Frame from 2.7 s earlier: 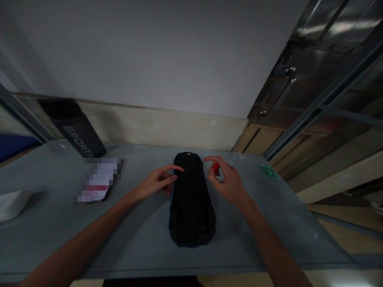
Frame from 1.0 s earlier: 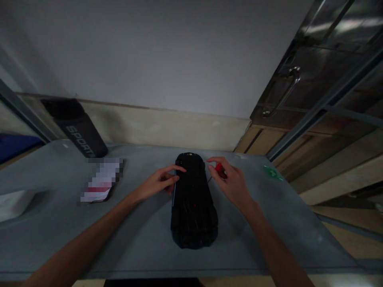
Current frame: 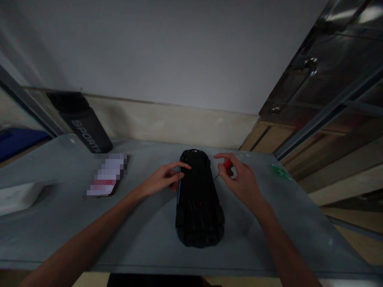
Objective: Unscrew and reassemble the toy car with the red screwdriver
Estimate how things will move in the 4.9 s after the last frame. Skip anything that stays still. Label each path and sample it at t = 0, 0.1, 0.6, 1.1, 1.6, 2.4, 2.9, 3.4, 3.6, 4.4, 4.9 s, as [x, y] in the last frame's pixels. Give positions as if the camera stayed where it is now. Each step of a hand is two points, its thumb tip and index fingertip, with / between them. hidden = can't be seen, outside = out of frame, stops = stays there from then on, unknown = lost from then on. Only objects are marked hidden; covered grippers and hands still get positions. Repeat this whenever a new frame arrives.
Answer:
red screwdriver: [226, 166] [225, 167] [225, 167] [226, 167] [192, 169] [177, 170] [180, 167] [179, 167] [179, 168] [183, 172] [182, 167]
left hand: [186, 175]/[190, 170] [185, 175]/[190, 171] [186, 175]/[190, 171] [185, 175]/[190, 170] [184, 174]/[190, 171] [183, 176]/[182, 180] [182, 178]/[183, 178] [183, 177]/[182, 179] [182, 177]/[181, 180] stops
right hand: [218, 166]/[213, 160] [220, 167]/[213, 159] [219, 166]/[213, 162] [220, 164]/[217, 162] [186, 170]/[186, 172] [173, 168]/[173, 168] [180, 168]/[176, 168] [178, 167]/[172, 166] [176, 169]/[172, 169] [179, 172]/[174, 171] [179, 168]/[176, 167]

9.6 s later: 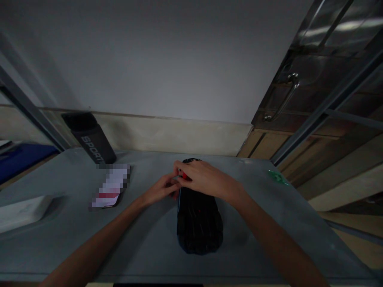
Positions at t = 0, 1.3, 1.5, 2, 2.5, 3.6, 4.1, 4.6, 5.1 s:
red screwdriver: [184, 176] [183, 177] [182, 175] [182, 172] [220, 161] [217, 177] hidden hidden hidden
black toy car chassis: [199, 206] [199, 206] [199, 206] [199, 206] [199, 206] [199, 206] [198, 206] [198, 210] [199, 215]
left hand: [184, 185]/[185, 184] [183, 185]/[188, 178] [182, 185]/[186, 182] [184, 184]/[184, 183] [185, 182]/[190, 176] [181, 173]/[184, 166] [182, 179]/[186, 163] [184, 184]/[187, 164] [187, 189]/[187, 166]
right hand: [181, 178]/[177, 176] [180, 181]/[173, 175] [178, 178]/[174, 176] [180, 178]/[175, 175] [220, 153]/[213, 156] [213, 162]/[208, 164] [203, 155]/[197, 158] [206, 156]/[199, 155] [194, 173]/[195, 160]

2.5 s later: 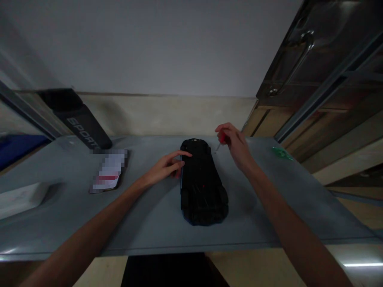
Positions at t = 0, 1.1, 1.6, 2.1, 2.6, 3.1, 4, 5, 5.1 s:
red screwdriver: [221, 140] [219, 158] hidden hidden hidden [222, 160] hidden hidden hidden
black toy car chassis: [202, 182] [202, 182] [201, 184] [201, 187] [202, 192] [209, 192] [235, 176] stops
left hand: [186, 163]/[191, 158] [181, 154]/[184, 149] [182, 161]/[185, 145] [184, 165]/[187, 146] [188, 170]/[186, 148] [187, 167]/[185, 145] [182, 162]/[181, 145] stops
right hand: [222, 130]/[214, 134] [214, 143]/[209, 145] [203, 136]/[197, 139] [207, 135]/[199, 136] [195, 152]/[195, 139] [201, 168]/[198, 144] [241, 163]/[234, 156] unknown

